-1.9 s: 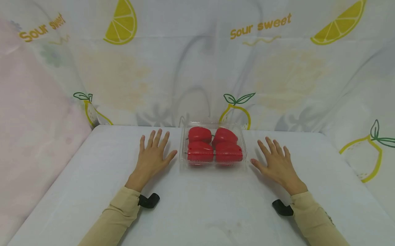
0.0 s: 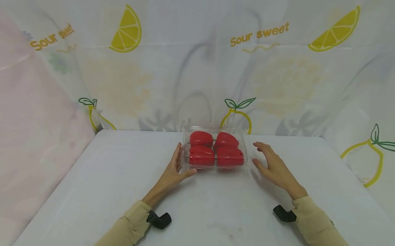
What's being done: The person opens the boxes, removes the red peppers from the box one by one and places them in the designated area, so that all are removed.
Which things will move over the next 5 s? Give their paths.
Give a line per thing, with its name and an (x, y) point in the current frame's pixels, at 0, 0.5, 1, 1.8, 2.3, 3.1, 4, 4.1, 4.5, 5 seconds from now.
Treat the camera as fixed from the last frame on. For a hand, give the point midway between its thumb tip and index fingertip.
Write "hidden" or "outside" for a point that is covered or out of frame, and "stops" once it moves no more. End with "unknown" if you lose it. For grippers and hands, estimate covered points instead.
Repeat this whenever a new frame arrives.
right hand: (251, 153) (248, 153) (239, 157) (232, 161) (232, 162) (235, 162) stops

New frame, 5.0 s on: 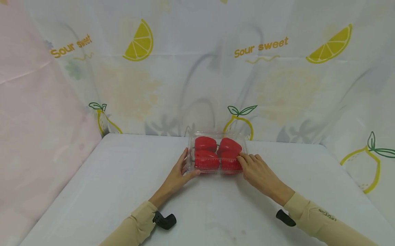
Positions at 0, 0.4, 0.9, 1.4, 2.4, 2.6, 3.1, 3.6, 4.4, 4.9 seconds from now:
clear plastic clamshell box lid: (218, 149) (219, 149) (219, 149) (220, 148) (220, 143) (221, 140) (223, 133) (222, 124) (221, 119) (220, 116)
right hand: (239, 164) (239, 165) (241, 166) (241, 164) (246, 159) (249, 153) (252, 139) (252, 129) (246, 128) (243, 129)

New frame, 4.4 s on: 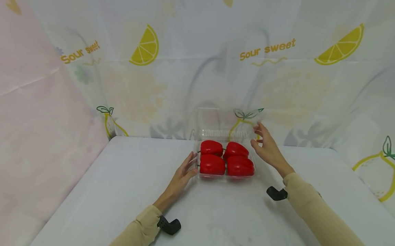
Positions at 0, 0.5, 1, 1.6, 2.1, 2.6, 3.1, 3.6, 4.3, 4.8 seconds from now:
right hand: (252, 131) (249, 132) (247, 136) (248, 142) (241, 154) (236, 164) (236, 166) (238, 162) (236, 165) (236, 167)

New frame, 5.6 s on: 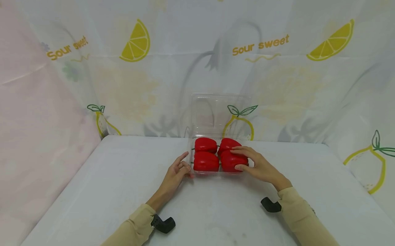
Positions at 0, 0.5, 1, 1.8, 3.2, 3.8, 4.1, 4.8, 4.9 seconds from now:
red bell pepper: (235, 161) (235, 161) (236, 160) (238, 155) (252, 140) (257, 139) (258, 141) (260, 144) (260, 144)
right hand: (230, 161) (231, 158) (232, 157) (236, 154) (255, 138) (260, 137) (261, 137) (266, 140) (265, 141)

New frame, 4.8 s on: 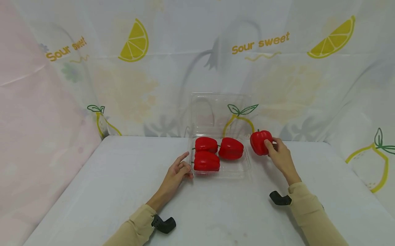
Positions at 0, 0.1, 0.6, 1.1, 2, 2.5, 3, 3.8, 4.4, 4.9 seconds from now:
right hand: (266, 140) (266, 140) (264, 142) (262, 146) (263, 146) (263, 145) (264, 145) (263, 139) (249, 142) (241, 146)

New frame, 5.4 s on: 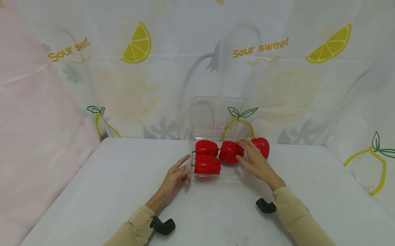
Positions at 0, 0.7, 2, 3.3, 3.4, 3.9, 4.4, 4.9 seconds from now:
red bell pepper: (231, 152) (231, 153) (231, 154) (236, 148) (237, 147) (241, 145) (244, 143) (250, 140)
right hand: (233, 151) (230, 153) (229, 155) (235, 150) (236, 150) (241, 148) (246, 145) (255, 141)

